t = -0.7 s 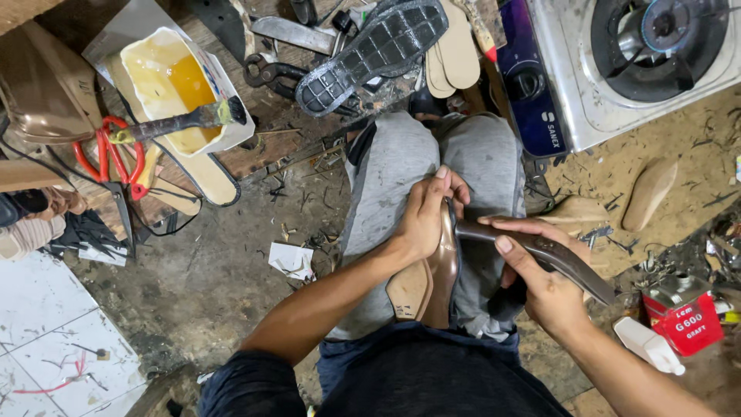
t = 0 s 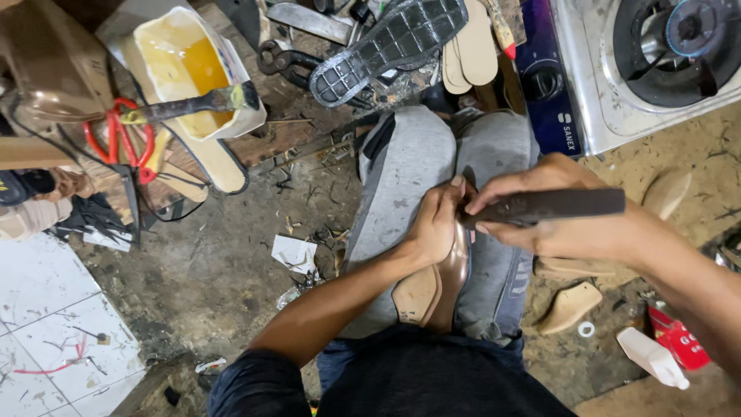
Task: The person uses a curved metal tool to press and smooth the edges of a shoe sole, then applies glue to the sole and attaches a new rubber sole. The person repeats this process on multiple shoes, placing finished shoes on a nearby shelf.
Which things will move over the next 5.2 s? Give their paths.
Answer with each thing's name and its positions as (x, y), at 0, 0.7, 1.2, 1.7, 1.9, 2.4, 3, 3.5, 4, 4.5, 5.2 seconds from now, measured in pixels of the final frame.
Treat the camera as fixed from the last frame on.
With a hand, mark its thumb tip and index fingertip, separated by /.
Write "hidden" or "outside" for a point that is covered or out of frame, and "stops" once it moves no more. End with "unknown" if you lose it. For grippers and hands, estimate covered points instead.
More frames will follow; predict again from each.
curved metal cobbler's hammer with black handle: (544, 206) (668, 368) outside outside outside outside (683, 393) (557, 370) (580, 385) (573, 359) (580, 343)
bronze shoe on wooden last: (438, 278) (541, 266) (483, 275) (480, 283) (476, 280) (474, 287) (469, 280) (441, 244) (457, 229) (461, 224) (463, 225)
left hand: (452, 180)/(474, 205) (614, 205)/(649, 188) (568, 246)/(581, 254) (562, 270)/(571, 277) (557, 271)/(565, 281) (555, 291)/(561, 297) (537, 298)/(549, 292) (450, 254)/(442, 223) (473, 253)/(463, 233) (481, 262)/(442, 224) (482, 269)/(450, 228)
right hand: (496, 228)/(478, 212) (605, 306)/(606, 271) (572, 359)/(584, 338) (568, 355)/(576, 333) (566, 345)/(571, 319) (569, 368)/(577, 344) (576, 343)/(562, 306) (533, 343)/(523, 316) (531, 349)/(529, 327) (540, 335)/(533, 313) (542, 322)/(537, 302)

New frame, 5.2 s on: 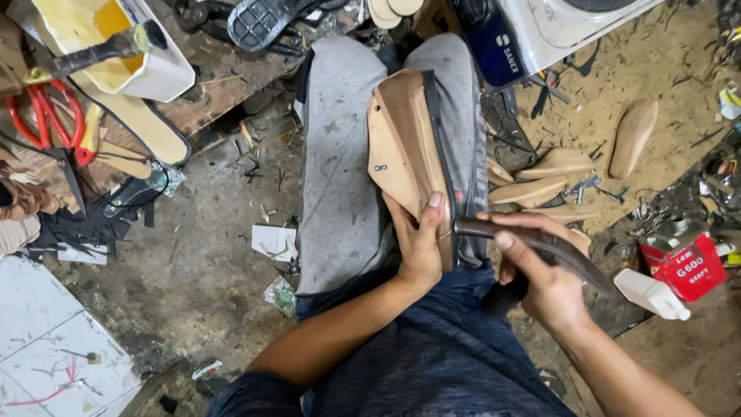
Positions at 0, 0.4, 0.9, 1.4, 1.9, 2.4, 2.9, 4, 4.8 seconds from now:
curved metal cobbler's hammer with black handle: (534, 242) (532, 229) (528, 185) (516, 159) (512, 126) (500, 240) (457, 340) (457, 340) (517, 258)
bronze shoe on wooden last: (413, 160) (413, 160) (411, 163) (410, 165) (410, 161) (382, 152) outside (400, 24) (398, 204)
left hand: (437, 199)/(403, 168) (438, 206)/(395, 174) (437, 212)/(389, 179) (437, 207)/(395, 171) (437, 203)/(393, 166) (406, 206)/(359, 153) (362, 91)/outside (364, 124)/(347, 11) (397, 181)/(396, 131)
right hand: (501, 239)/(497, 223) (497, 222)/(491, 208) (487, 191)/(484, 180) (484, 166)/(479, 158) (473, 136)/(473, 126) (460, 232)/(451, 202) outside outside (482, 266)/(489, 247)

